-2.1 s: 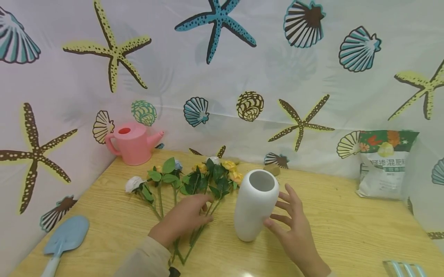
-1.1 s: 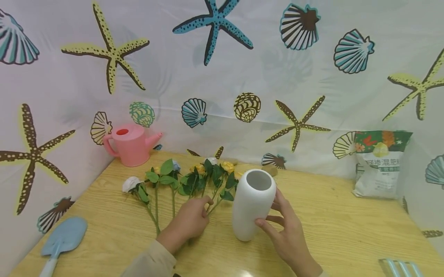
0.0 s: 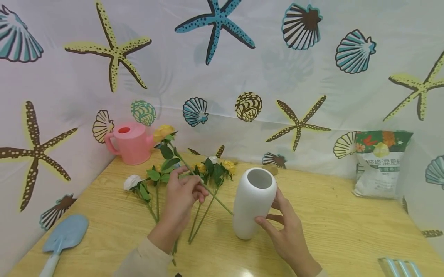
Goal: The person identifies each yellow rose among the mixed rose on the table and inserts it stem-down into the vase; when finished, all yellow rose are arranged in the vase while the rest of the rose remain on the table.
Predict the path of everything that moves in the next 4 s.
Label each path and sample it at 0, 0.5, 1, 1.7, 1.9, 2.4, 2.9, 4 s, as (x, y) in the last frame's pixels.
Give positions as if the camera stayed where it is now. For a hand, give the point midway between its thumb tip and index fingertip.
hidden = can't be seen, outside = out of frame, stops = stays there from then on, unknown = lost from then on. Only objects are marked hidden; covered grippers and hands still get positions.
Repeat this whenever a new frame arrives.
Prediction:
yellow rose: (164, 134) (132, 113) (170, 93) (221, 122) (222, 124) (240, 125) (250, 146) (250, 146)
left hand: (191, 168) (186, 146) (218, 147) (241, 165) (241, 163) (244, 165) (245, 173) (208, 200)

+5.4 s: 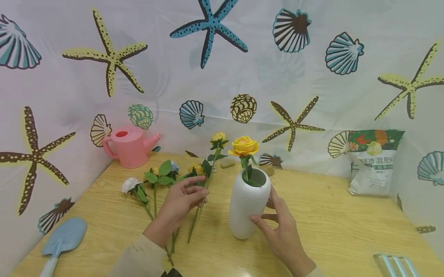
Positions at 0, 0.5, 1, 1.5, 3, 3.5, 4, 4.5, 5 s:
yellow rose: (219, 138) (193, 96) (161, 86) (150, 78) (198, 98) (188, 103) (212, 114) (230, 141) (234, 149)
left hand: (202, 181) (204, 164) (207, 151) (214, 149) (227, 155) (220, 144) (234, 158) (230, 163) (234, 162)

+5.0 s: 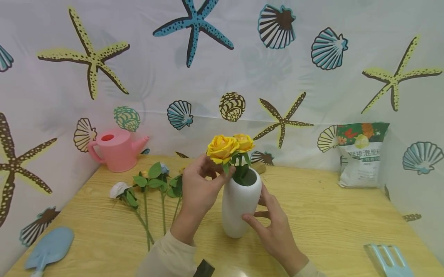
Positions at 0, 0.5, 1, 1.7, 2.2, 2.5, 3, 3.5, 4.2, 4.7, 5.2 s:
yellow rose: (186, 172) (186, 172) (186, 172) (186, 172) (186, 172) (188, 173) (182, 165) (166, 129) (93, 82) (82, 101) (152, 119)
left hand: (223, 162) (223, 163) (220, 161) (186, 171) (174, 200) (176, 202) (175, 195) (175, 170) (171, 145) (177, 147) (203, 159)

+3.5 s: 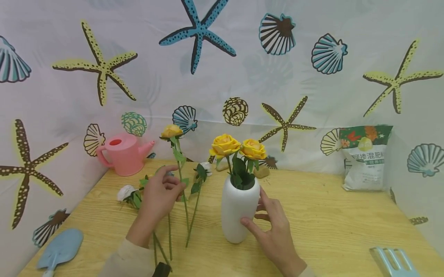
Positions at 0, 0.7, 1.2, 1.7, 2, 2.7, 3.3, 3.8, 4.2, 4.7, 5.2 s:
yellow rose: (171, 132) (108, 89) (98, 106) (160, 122) (172, 133) (184, 139) (189, 141) (214, 151) (223, 160) stops
left hand: (180, 172) (177, 148) (183, 149) (207, 161) (213, 168) (210, 167) (202, 154) (215, 163) (219, 170) (211, 170) (173, 170)

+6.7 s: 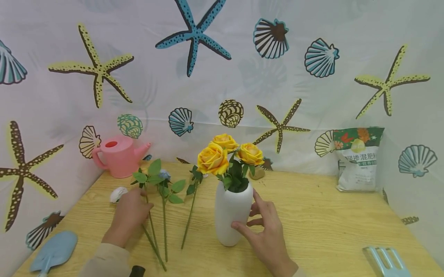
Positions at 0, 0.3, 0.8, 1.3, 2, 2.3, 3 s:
yellow rose: (142, 173) (142, 152) (118, 103) (84, 97) (208, 137) (240, 157) (241, 173)
left hand: (149, 195) (151, 181) (160, 156) (170, 155) (218, 169) (223, 181) (228, 190)

